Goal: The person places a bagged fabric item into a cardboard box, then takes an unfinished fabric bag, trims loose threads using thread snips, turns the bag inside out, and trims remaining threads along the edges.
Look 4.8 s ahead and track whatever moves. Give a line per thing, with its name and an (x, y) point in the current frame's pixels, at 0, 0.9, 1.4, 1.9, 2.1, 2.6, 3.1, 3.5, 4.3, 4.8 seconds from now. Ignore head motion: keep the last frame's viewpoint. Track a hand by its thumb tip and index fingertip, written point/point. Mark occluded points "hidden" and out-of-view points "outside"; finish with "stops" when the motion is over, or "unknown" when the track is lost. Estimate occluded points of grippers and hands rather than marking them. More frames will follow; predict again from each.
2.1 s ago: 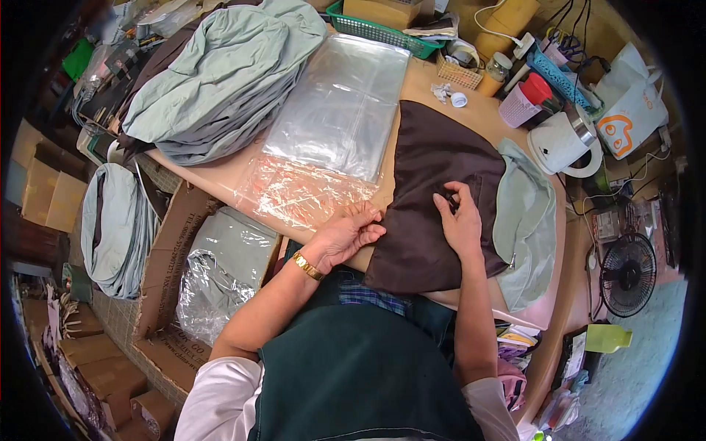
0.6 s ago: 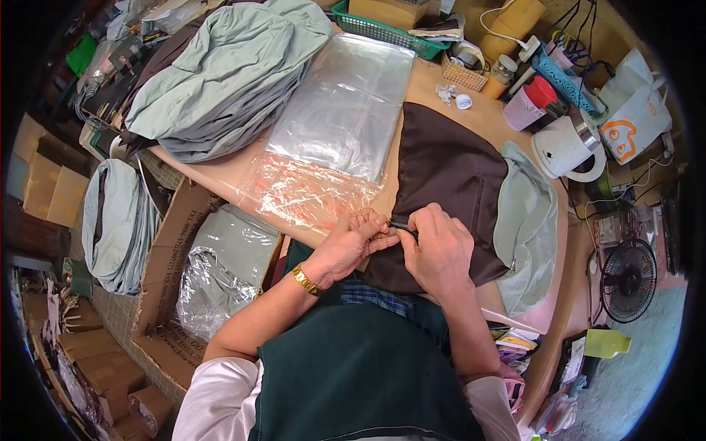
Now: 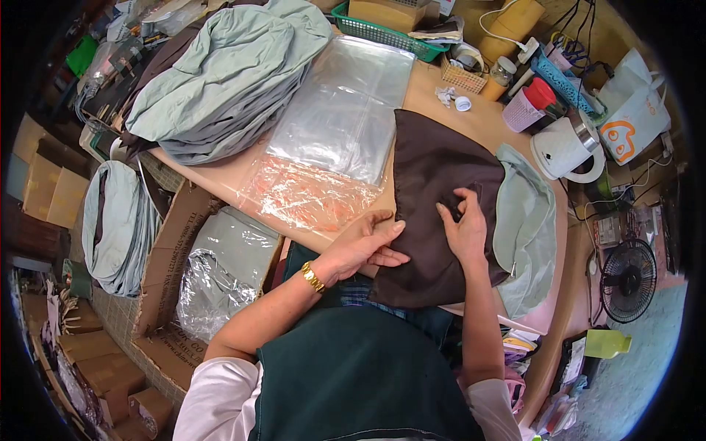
pale green fabric bag with brown lining: (469, 204) (468, 201) (475, 202) (494, 193) (488, 195) (488, 194) (495, 198) stops
black thread snips: (455, 209) (453, 211) (456, 206) (478, 178) (466, 173) (435, 203) (433, 214) (426, 223) (433, 228) (444, 221)
left hand: (398, 219)/(398, 233) (408, 210)/(395, 191) (363, 159)/(356, 132) (365, 264)/(367, 247) (397, 226)/(393, 204) (373, 269)/(374, 258) (386, 210)/(392, 212) (378, 214)/(388, 222) (381, 222)/(387, 230) (390, 221)/(397, 223)
right hand: (441, 209)/(459, 193) (445, 212)/(456, 203) (452, 210)/(461, 206) (476, 178)/(484, 177) (454, 170)/(461, 159) (419, 198)/(422, 208) (414, 207)/(419, 209) (415, 232)/(430, 216) (413, 230)/(425, 221) (419, 210)/(420, 226)

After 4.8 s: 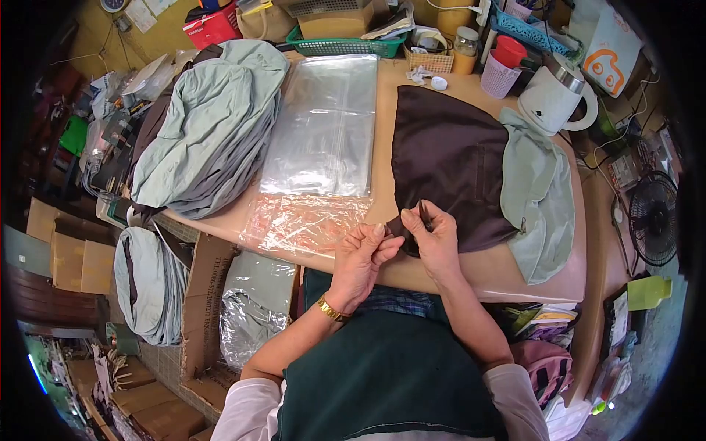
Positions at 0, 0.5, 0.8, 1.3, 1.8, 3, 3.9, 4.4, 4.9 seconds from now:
pale green fabric bag with brown lining: (480, 179) (473, 178) (474, 179) (479, 178) (474, 195) (315, 133) (372, 159) (388, 183) (399, 185)
black thread snips: (425, 217) (407, 232) (396, 233) (435, 226) (425, 258) (444, 106) stops
left hand: (376, 229)/(384, 230) (373, 228)/(379, 232) (376, 228)/(382, 232) (342, 236)/(353, 241) (345, 244)/(348, 255) (187, 190)/(198, 182) (354, 257)/(350, 253) (393, 203)/(381, 192) (380, 214)/(387, 196)
right hand: (400, 212)/(407, 227) (407, 239)/(414, 220) (406, 242)/(404, 229) (426, 235)/(439, 207) (425, 264)/(430, 230) outside (496, 215)/(493, 181) (419, 290)/(422, 255) (421, 288)/(426, 273)

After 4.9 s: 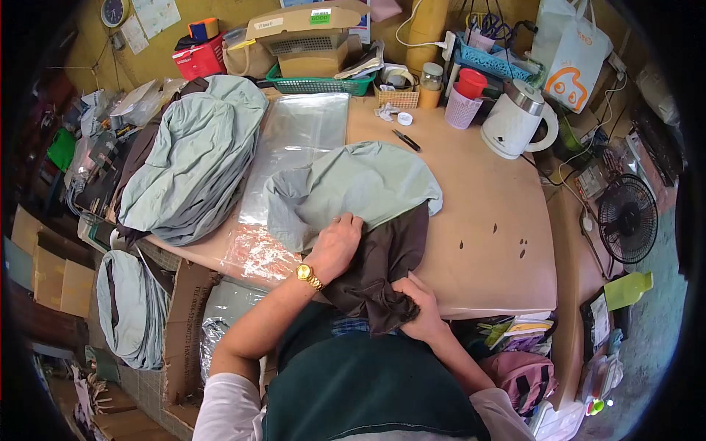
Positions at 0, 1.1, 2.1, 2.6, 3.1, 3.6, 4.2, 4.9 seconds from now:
pale green fabric bag with brown lining: (364, 215) (362, 213) (351, 209) (411, 206) (328, 218) (381, 185) (358, 232) (375, 90)
left hand: (348, 242)/(355, 225) (364, 213)/(364, 206) (356, 212)/(355, 209) (411, 281)/(428, 273) (340, 193)/(336, 187) (379, 279)/(399, 266) (305, 250)/(296, 241) (254, 169)/(234, 157)
right hand: (388, 306)/(391, 292) (382, 315)/(391, 300) (366, 309)/(371, 293) (357, 247)/(357, 220) (347, 278)/(358, 246) (386, 155)/(407, 127) (392, 230)/(405, 215) (475, 179)/(486, 146)

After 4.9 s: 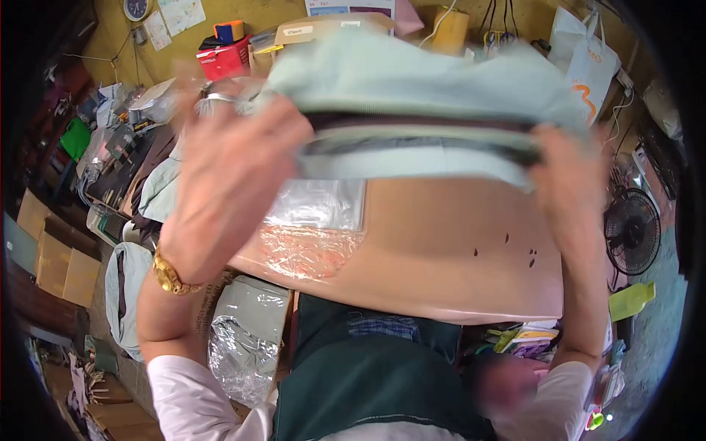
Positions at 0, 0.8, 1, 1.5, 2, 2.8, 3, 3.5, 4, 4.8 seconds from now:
pale green fabric bag with brown lining: (419, 105) (396, 221) (398, 216) (403, 210) (398, 211) (419, 225) (423, 222) (417, 233) (407, 247) (403, 232)
left hand: (311, 164)/(294, 151) (370, 281)/(366, 240) (374, 270)/(367, 229) (398, 249)/(394, 238) (408, 232)/(399, 228) (378, 283)/(371, 284) (383, 275)/(373, 272) (336, 281)/(332, 276) (337, 210)/(332, 194) (343, 185)/(338, 180)
right hand: (496, 188)/(506, 159) (430, 277)/(444, 253) (430, 269)/(443, 247) (394, 290)/(402, 258) (387, 292)/(394, 261) (382, 288)/(385, 283) (393, 280)/(396, 278) (500, 247)/(504, 248) (476, 195)/(476, 187) (464, 200)/(469, 179)

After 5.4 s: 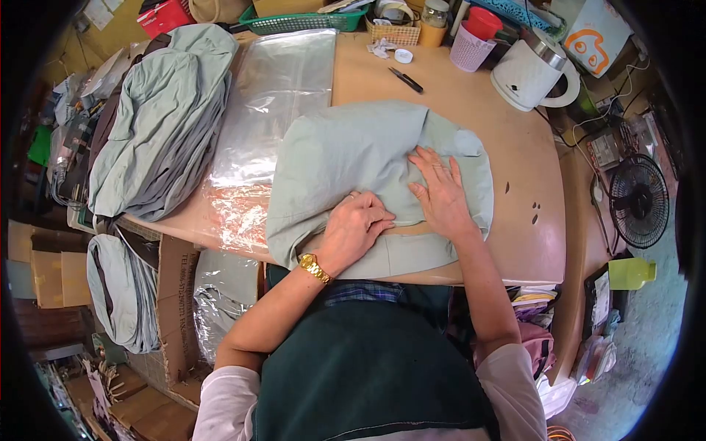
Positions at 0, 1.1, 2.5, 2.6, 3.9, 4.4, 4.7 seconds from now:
black thread snips: (406, 80) (406, 80) (412, 68) (410, 69) (398, 224) (421, 211) (417, 209)
left hand: (388, 228)/(386, 218) (378, 232)/(376, 217) (376, 209)/(369, 213) (374, 199)/(367, 209) (375, 205)/(368, 208) (167, 166)/(203, 148) (294, 245)/(305, 237)
right hand: (412, 184)/(415, 159) (411, 183)/(415, 163) (403, 74)/(416, 74) (411, 61)/(403, 67) (393, 230)/(406, 224) (408, 217)/(423, 195) (402, 214)/(418, 202)

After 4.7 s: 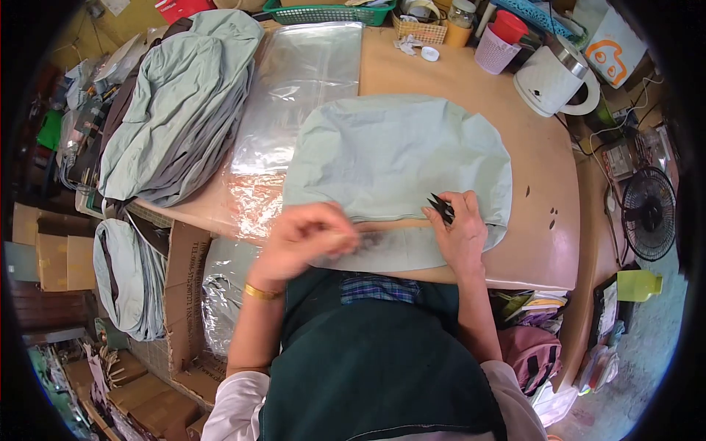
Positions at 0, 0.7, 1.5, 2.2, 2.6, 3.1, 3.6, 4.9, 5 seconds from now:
pale green fabric bag with brown lining: (397, 176) (402, 180) (401, 179) (399, 177) (406, 177) (403, 181) (400, 183) (400, 192) (400, 191)
black thread snips: (441, 207) (442, 209) (441, 210) (440, 234) (448, 238) (431, 253) (454, 253) (447, 251) (447, 248)
left hand: (325, 236)/(337, 228) (368, 212)/(364, 212) (406, 243)/(408, 239) (343, 254)/(344, 234) (407, 247)/(399, 226) (403, 249)/(414, 225) (406, 254)/(417, 225) (413, 258)/(412, 245) (408, 252)/(400, 249)
right hand: (428, 211)/(444, 200) (429, 211)/(445, 203) (428, 212)/(443, 204) (430, 233)/(432, 219) (427, 230)/(430, 226) (425, 259)/(430, 239) (429, 255)/(438, 230) stops

